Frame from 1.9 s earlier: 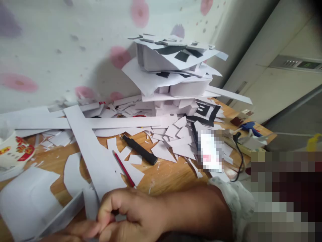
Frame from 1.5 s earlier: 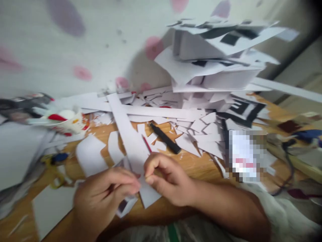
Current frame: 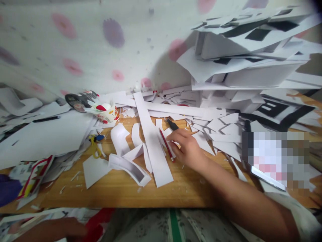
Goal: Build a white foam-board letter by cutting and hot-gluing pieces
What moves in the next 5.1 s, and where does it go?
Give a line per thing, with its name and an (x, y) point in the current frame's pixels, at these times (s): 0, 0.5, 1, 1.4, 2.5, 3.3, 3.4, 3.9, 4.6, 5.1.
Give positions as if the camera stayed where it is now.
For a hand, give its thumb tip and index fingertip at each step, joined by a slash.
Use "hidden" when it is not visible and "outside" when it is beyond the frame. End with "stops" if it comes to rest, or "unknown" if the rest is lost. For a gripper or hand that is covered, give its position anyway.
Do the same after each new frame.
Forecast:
red pencil: (167, 145) (163, 137) (167, 139) (165, 143) (166, 142) (175, 139) stops
long white foam-board strip: (152, 136) (152, 136) (152, 136) (152, 136) (157, 140) (164, 136) stops
right hand: (172, 142)/(167, 143) (168, 149)/(166, 150) (170, 148)/(164, 146) (162, 152)/(161, 146) (165, 150)/(163, 144) (177, 148)/(171, 141) stops

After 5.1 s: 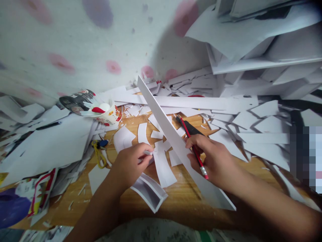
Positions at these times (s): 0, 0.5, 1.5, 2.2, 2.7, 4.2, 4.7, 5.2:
partly built white foam-board letter: (148, 164) (147, 165) (147, 165) (147, 165) (143, 169) (141, 170) (142, 170) (148, 165)
left hand: (150, 155)/(153, 153) (150, 156)/(153, 156) (149, 155)/(156, 152) (149, 154)/(151, 159) (142, 161)/(141, 170) (138, 167)/(142, 168) (142, 162)/(141, 168) (148, 158)/(144, 166)

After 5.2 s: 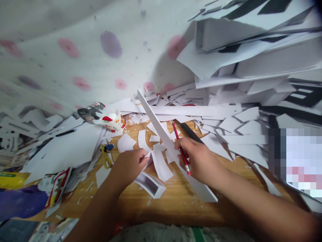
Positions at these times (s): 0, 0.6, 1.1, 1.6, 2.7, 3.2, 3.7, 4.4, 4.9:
red pencil: (181, 148) (181, 147) (178, 146) (176, 153) (175, 159) (171, 159) (170, 161) (183, 150) (186, 144)
long white foam-board strip: (172, 147) (171, 146) (164, 132) (132, 109) (120, 123) (123, 120) (109, 124) (134, 129) (139, 127)
right hand: (186, 158)/(178, 154) (185, 157)/(178, 153) (181, 158)/(173, 150) (177, 160)/(172, 159) (179, 178)/(166, 164) (170, 185)/(162, 163) (178, 183)/(159, 167) (178, 159)/(177, 159) (184, 155)/(180, 154)

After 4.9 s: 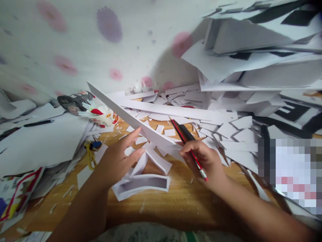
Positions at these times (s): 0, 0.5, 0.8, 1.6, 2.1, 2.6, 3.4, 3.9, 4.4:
red pencil: (190, 149) (178, 154) (185, 151) (199, 145) (188, 152) (176, 155) (172, 160) (175, 156) (176, 156)
long white foam-board strip: (138, 126) (136, 122) (140, 127) (154, 122) (152, 131) (144, 129) (143, 135) (147, 136) (146, 137)
left hand: (144, 149)/(138, 128) (141, 147)/(139, 126) (141, 149)/(138, 128) (142, 151)/(146, 141) (144, 152)/(147, 156) (146, 154)/(146, 159) (144, 152)/(148, 140) (145, 152)/(146, 137) (146, 152)/(145, 137)
right hand: (186, 160)/(184, 160) (182, 167)/(176, 162) (185, 162)/(180, 156) (195, 155)/(191, 150) (189, 162)/(183, 158) (178, 169)/(173, 163) (174, 175)/(168, 169) (177, 171)/(174, 165) (180, 169)/(174, 167)

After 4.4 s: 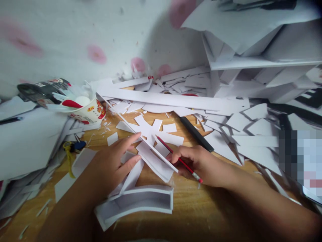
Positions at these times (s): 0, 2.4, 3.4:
red pencil: (179, 159) (177, 158) (174, 164)
left hand: (139, 155)/(138, 135) (132, 150)/(135, 140) (127, 160)/(134, 142)
right hand: (185, 175)/(178, 173) (184, 170)/(173, 169) (171, 171)/(173, 176)

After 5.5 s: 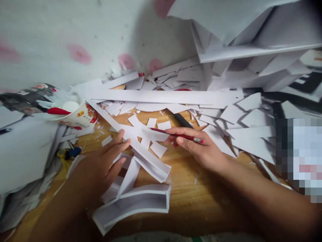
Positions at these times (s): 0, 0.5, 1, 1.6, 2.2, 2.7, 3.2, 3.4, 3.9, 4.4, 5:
red pencil: (177, 136) (168, 150) (168, 159) (169, 160) (187, 133) (178, 142) (166, 150) (168, 152) (168, 155) (180, 140) (180, 138)
right hand: (175, 140)/(166, 134) (171, 176)/(161, 162) (167, 177)/(162, 172) (171, 174)/(161, 172) (181, 138)/(171, 131) (176, 144)/(173, 144) (174, 165)/(169, 169) (172, 165)/(171, 172) (171, 163)/(172, 172) (179, 143)/(169, 139) (173, 154)/(166, 151)

